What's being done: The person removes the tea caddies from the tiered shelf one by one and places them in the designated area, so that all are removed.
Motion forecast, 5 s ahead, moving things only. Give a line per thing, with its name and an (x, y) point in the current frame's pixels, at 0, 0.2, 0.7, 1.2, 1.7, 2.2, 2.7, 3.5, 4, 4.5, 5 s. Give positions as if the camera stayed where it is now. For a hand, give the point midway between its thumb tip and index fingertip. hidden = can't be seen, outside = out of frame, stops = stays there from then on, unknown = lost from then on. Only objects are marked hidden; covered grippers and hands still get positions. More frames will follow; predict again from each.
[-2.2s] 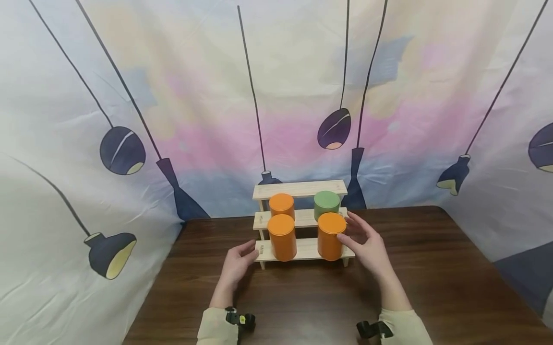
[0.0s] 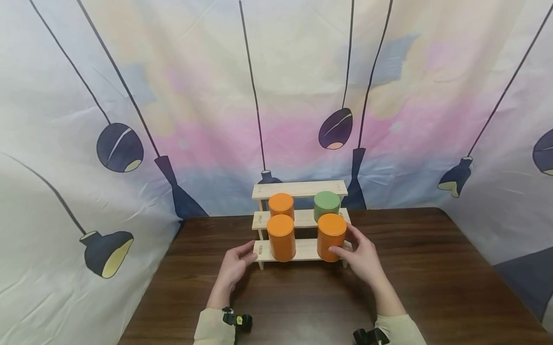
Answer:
tall orange tea caddy: (331, 238) (332, 238) (333, 238) (338, 238) (340, 239) (345, 238) (352, 235) (371, 230) (371, 232) (369, 230) (368, 229)
right hand: (330, 235) (330, 235) (332, 235) (337, 236) (339, 236) (343, 237) (352, 233) (370, 229) stops

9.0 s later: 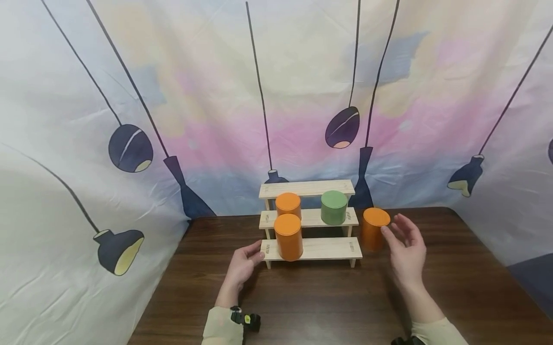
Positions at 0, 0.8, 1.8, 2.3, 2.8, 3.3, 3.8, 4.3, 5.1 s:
right hand: (383, 222) (314, 235) (291, 237) (287, 237) stops

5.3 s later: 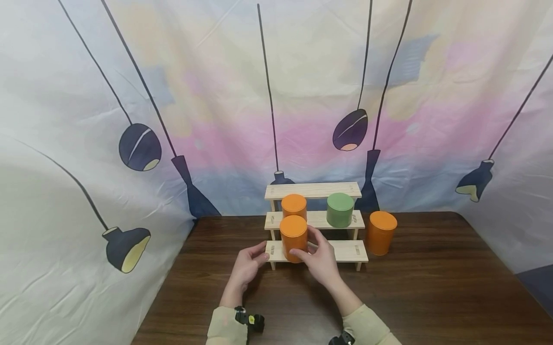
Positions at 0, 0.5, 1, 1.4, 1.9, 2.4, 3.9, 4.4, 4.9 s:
tall orange tea caddy: (294, 239) (294, 239) (295, 239) (298, 240) (315, 238) (336, 236) (385, 250) (404, 252) (413, 252)
right hand: (290, 238) (291, 237) (291, 238) (295, 238) (312, 234) (334, 234) (385, 248) (405, 253) (415, 250)

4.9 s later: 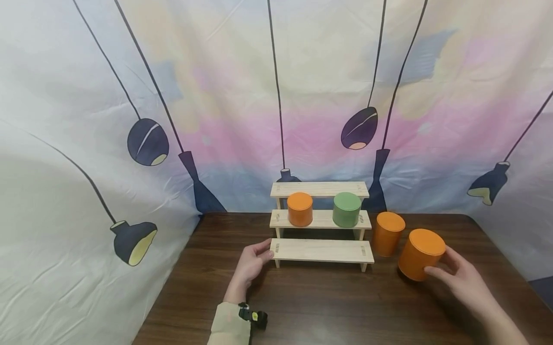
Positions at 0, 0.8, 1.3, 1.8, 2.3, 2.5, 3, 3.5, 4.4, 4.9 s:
tall orange tea caddy: (421, 255) (426, 248) (426, 244) (423, 240) (421, 238) stops
right hand: (423, 253) (427, 246) (428, 242) (425, 238) (422, 236) stops

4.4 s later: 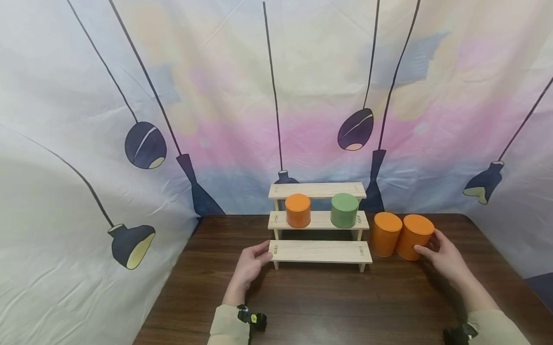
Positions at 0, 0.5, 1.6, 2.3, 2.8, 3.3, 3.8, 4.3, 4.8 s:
left hand: (264, 248) (264, 248) (264, 248) (264, 249) (264, 249) (264, 249) (264, 249) (262, 245) (261, 222)
right hand: (416, 235) (415, 235) (430, 232) (435, 227) (422, 225) (389, 225) (362, 223) (358, 215) (351, 210)

